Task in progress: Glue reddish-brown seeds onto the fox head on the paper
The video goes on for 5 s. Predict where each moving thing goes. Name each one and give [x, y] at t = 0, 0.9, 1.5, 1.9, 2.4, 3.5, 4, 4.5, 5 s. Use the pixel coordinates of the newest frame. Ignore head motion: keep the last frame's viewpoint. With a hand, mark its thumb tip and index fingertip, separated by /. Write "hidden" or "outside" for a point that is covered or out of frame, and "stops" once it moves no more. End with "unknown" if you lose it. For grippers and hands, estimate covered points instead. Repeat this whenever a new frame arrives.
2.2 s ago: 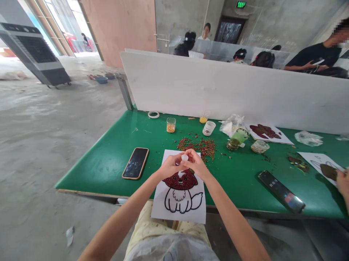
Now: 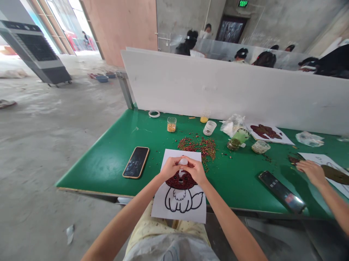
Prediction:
left hand: [185, 167]/[187, 167] [189, 165]/[188, 166] [187, 165]/[192, 156] [183, 168]/[189, 163] [184, 168]/[186, 167] [181, 166]/[185, 166] [183, 166]/[187, 166] [182, 166]/[184, 167] [183, 167]/[187, 166]
right hand: [184, 167]/[182, 158] [186, 161]/[183, 157] [185, 161]/[188, 155] [182, 169]/[181, 156] [179, 170]/[179, 158] stops

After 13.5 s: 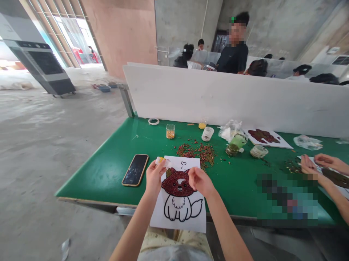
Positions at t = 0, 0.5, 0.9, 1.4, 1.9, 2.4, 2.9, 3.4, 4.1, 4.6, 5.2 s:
small white glue bottle: [161, 162] [162, 165] [157, 167] stops
left hand: [165, 161]/[163, 161] [164, 161]/[162, 162] [157, 165]/[157, 165] unknown
right hand: [195, 166]/[186, 172] [205, 156]/[190, 155] [196, 164]/[193, 161] [229, 178]/[226, 177] [240, 181]/[234, 186] [236, 181]/[232, 187] [234, 180]/[238, 198] [235, 179]/[238, 188] [228, 182]/[226, 172] [248, 168]/[226, 164] [244, 176]/[241, 162]

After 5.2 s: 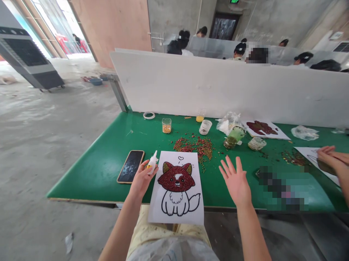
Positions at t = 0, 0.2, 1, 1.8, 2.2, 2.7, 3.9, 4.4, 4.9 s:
small white glue bottle: [152, 164] [152, 164] [152, 165] [151, 165] [152, 164] [149, 167] [149, 171] stops
left hand: [153, 167]/[149, 161] [152, 167]/[150, 162] [152, 167]/[150, 163] [150, 167]/[149, 163] [154, 169]/[148, 161] [153, 170]/[143, 160] [206, 212]/[216, 211] [200, 211]/[214, 212] [210, 230]/[209, 223]
right hand: [242, 170]/[239, 156] [246, 170]/[231, 157] [249, 176]/[236, 171] [228, 188]/[235, 188] [235, 190]/[235, 189] [231, 191]/[228, 195] [215, 208]/[214, 215] [214, 207]/[212, 214] [229, 195]/[220, 200]

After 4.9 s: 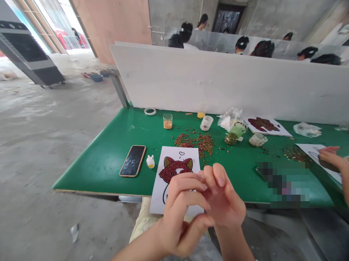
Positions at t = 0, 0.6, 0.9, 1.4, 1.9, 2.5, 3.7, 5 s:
left hand: [210, 217]/[208, 210] [199, 195]/[207, 194] [199, 199]/[206, 199] [192, 198]/[202, 203] [196, 201]/[201, 202] [199, 205]/[208, 210] [200, 207]/[208, 208] [194, 205]/[205, 209]
right hand: [229, 185]/[220, 190] [212, 195]/[220, 192] [210, 199]/[223, 203] [209, 200]/[223, 206] [213, 200]/[228, 205] [214, 210]/[228, 223] [215, 209]/[233, 216] [215, 204]/[232, 209]

